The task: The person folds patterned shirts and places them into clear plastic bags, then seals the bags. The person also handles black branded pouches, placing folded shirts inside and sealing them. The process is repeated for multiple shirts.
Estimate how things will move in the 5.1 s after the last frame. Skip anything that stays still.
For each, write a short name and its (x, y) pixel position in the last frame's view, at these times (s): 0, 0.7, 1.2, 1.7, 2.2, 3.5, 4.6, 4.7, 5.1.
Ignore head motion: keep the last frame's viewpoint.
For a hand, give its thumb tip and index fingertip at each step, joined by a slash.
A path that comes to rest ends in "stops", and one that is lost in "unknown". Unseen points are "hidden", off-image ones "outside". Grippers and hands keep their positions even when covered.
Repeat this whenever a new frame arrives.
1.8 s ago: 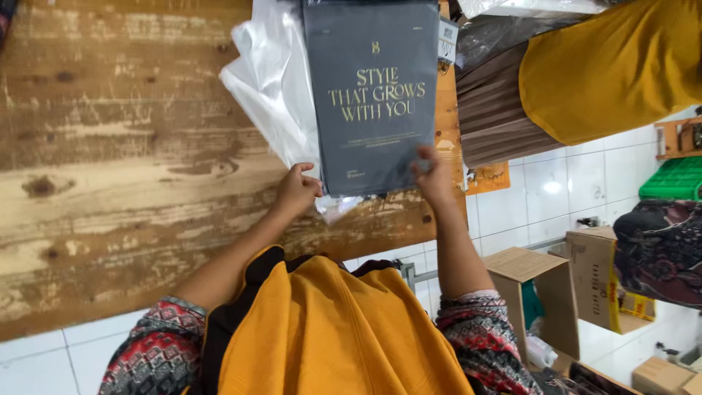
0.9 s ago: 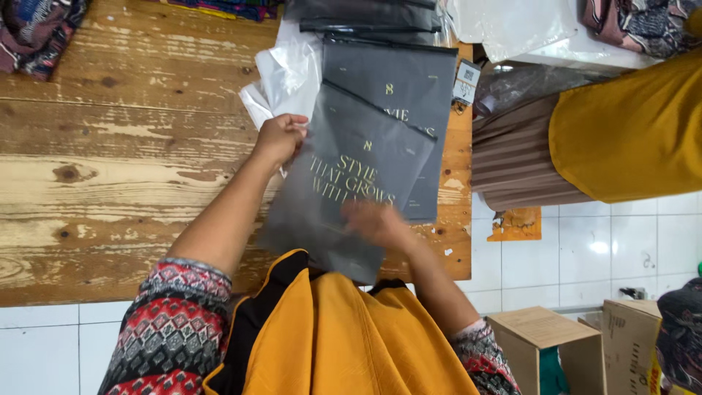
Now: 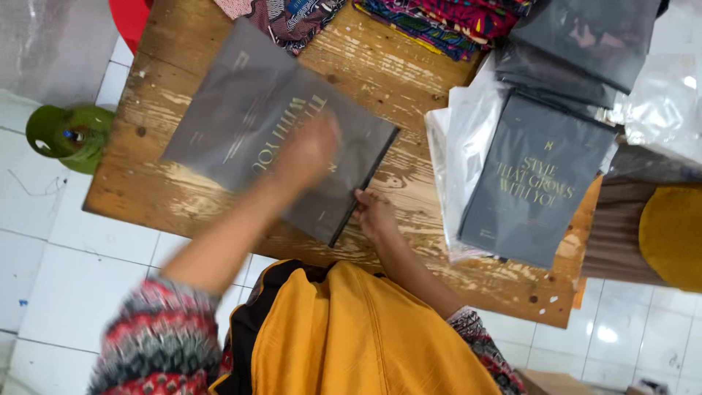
black branded zip pouch: (281, 132) (240, 160) (267, 168) (276, 167) (263, 178) (263, 211) (257, 165) (266, 174) (284, 172)
left hand: (336, 131)/(335, 123) (322, 206)/(317, 200) (325, 225)/(314, 225) (325, 221)/(319, 215) (312, 226)/(309, 223) (323, 188)/(308, 162) (330, 192)/(320, 191) (332, 188)/(326, 184) (307, 161)/(305, 153)
right hand: (358, 186)/(359, 189) (334, 190)/(333, 197) (341, 182)/(345, 188) (349, 168)/(352, 174) (339, 197)/(336, 188) (334, 161)/(334, 163) (329, 169)/(327, 170) (331, 171)/(327, 170) (362, 136)/(362, 140)

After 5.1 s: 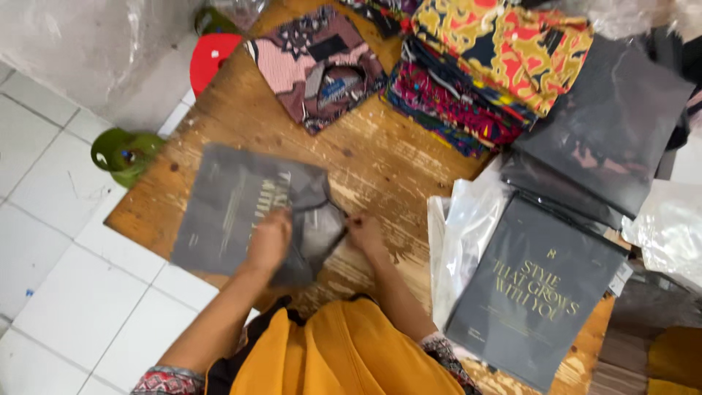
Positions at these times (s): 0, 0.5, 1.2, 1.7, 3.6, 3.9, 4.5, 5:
black branded zip pouch: (257, 213) (204, 234) (157, 150) (157, 150) (210, 193) (231, 198) (218, 212) (208, 222)
folded pink and maroon patterned shirt: (316, 68) (240, 58) outside (135, 148) (231, 293) (280, 311) (376, 326) (370, 328)
left hand: (290, 217)/(291, 211) (285, 260)/(297, 240) (206, 136)/(229, 142) (236, 207)/(251, 190) (287, 258)/(279, 242) (270, 260)/(282, 248) unknown
right hand: (347, 211)/(347, 216) (437, 183)/(439, 179) (316, 173)/(323, 158) (339, 220)/(336, 201) (343, 264)/(359, 231) (350, 280)/(363, 258) (311, 292)/(330, 256) (329, 298)/(349, 265)

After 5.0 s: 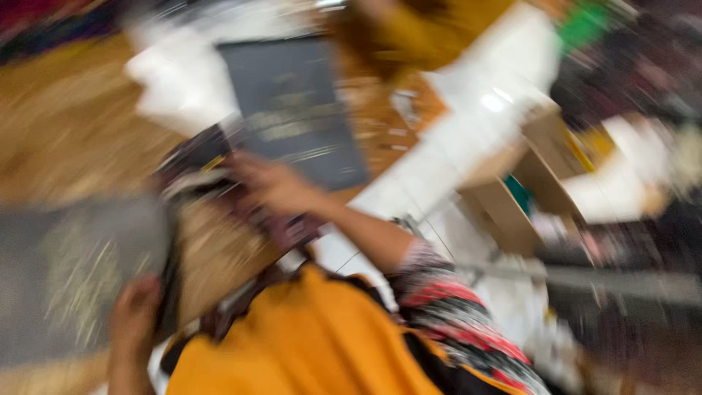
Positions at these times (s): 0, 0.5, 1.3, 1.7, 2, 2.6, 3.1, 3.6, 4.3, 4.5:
black branded zip pouch: (71, 276) outside outside outside outside outside outside outside outside outside
folded pink and maroon patterned shirt: (239, 189) (173, 262) (138, 277) (124, 299) (127, 329) (137, 314) (144, 302) (133, 296) (104, 300) (112, 302)
left hand: (155, 284)/(158, 279) (158, 309)/(128, 291) (52, 348)/(17, 337) (45, 332)/(30, 316) (89, 325)/(31, 309) (56, 361)/outside (72, 320)/(20, 319) (109, 264)/(97, 232) (123, 253)/(97, 235) (24, 307)/outside
right hand: (243, 205)/(226, 165) (212, 265)/(152, 240) (122, 270)/(105, 223) (89, 291)/(82, 241) (91, 314)/(64, 278) (120, 228)/(103, 220) (154, 221)/(143, 208) (163, 237)/(157, 225) (144, 225)/(141, 213) (143, 238)/(139, 230)

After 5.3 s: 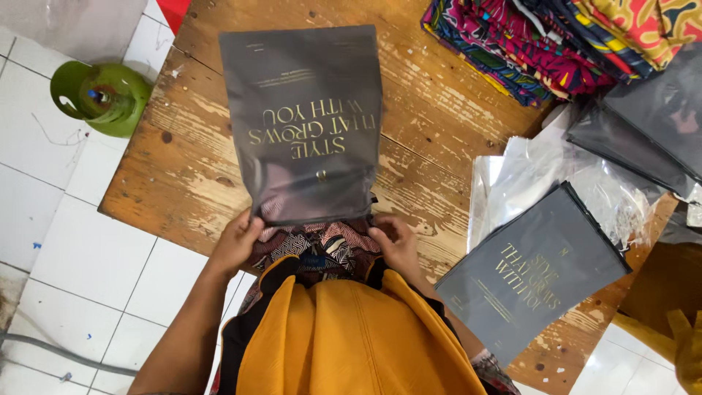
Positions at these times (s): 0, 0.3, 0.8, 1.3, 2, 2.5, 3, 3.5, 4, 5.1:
black branded zip pouch: (307, 125) (291, 123) (292, 118) (303, 116) (369, 127) (356, 114) (281, 97) (334, 176) (334, 126) (343, 155)
folded pink and maroon patterned shirt: (316, 225) (311, 221) (299, 212) (299, 210) (300, 206) (318, 209) (305, 197) (324, 232) (317, 229) (343, 235)
left hand: (269, 214)/(274, 199) (282, 215)/(253, 191) (357, 211)/(354, 183) (362, 220)/(358, 183) (338, 232)/(347, 199) (272, 186)/(269, 173) (244, 204)/(251, 200) (261, 250)/(270, 240) (273, 220)/(271, 197) (290, 221)/(282, 200)
right hand: (371, 222)/(375, 207) (363, 200)/(366, 175) (366, 197)/(357, 188) (363, 196)/(363, 199) (366, 228)/(368, 223) (383, 210)/(385, 204) (388, 191)/(389, 177) (383, 241)/(388, 244) (338, 256)/(338, 239) (399, 212)/(397, 202)

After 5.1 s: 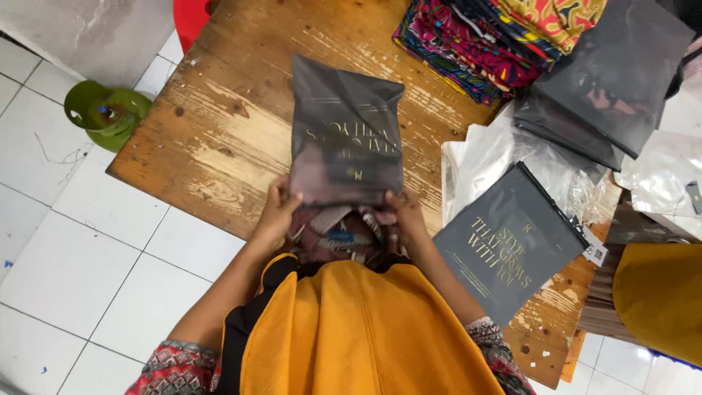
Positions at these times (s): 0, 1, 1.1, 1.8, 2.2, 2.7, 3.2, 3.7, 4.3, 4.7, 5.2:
black branded zip pouch: (346, 136) (413, 313) (401, 297) (320, 226) (348, 183) (320, 164) (329, 166) (324, 182) (367, 171) (397, 188) (394, 158)
folded pink and maroon patterned shirt: (344, 208) (417, 252) (412, 235) (337, 213) (350, 181) (311, 154) (321, 157) (317, 171) (367, 171) (392, 195) (389, 159)
left hand: (300, 188)/(293, 177) (253, 239)/(281, 237) (245, 239)/(271, 232) (172, 172)/(191, 195) (249, 220)/(252, 221) (303, 255)/(303, 257) (321, 260)/(318, 265) (294, 233)/(288, 236) (303, 157)/(289, 125) (338, 133)/(332, 141) (373, 178)/(370, 148)
right hand: (392, 188)/(390, 184) (539, 248)/(528, 232) (540, 245)/(526, 232) (479, 191)/(474, 195) (463, 179)/(462, 183) (389, 243)/(387, 242) (331, 262)/(329, 268) (341, 219)/(350, 193) (390, 195)/(387, 170) (467, 197)/(452, 208) (413, 180)/(426, 158)

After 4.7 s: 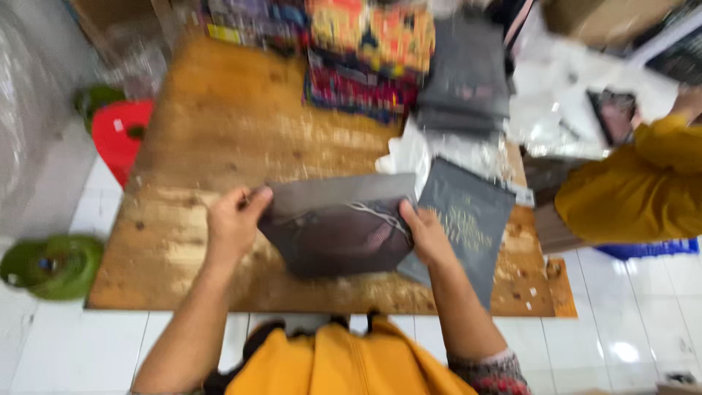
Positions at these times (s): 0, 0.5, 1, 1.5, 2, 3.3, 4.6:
black branded zip pouch: (338, 225) (329, 201) (384, 211) (507, 34) (473, 83) (473, 83) hidden
folded pink and maroon patterned shirt: (338, 233) (325, 205) (378, 216) (502, 35) hidden hidden hidden
stack of black branded pouches: (463, 230) (463, 230) (463, 230) (463, 230) (453, 234) (420, 250) (512, 265)
pile of clear plastic bags: (422, 154) (422, 154) (422, 154) (422, 154) (422, 154) (422, 154) (429, 192)
left hand: (268, 202)/(266, 210) (319, 226)/(305, 203) (338, 215)/(312, 202) (478, 74)/(485, 51) (416, 204)/(405, 203) (399, 225)/(390, 215) (403, 145)/(400, 138)
right hand: (399, 207)/(393, 221) (355, 213)/(357, 190) (418, 208)/(410, 190) (520, 63)/(531, 50) (525, 185)/(534, 173) (474, 248)/(478, 245) (494, 212)/(496, 204)

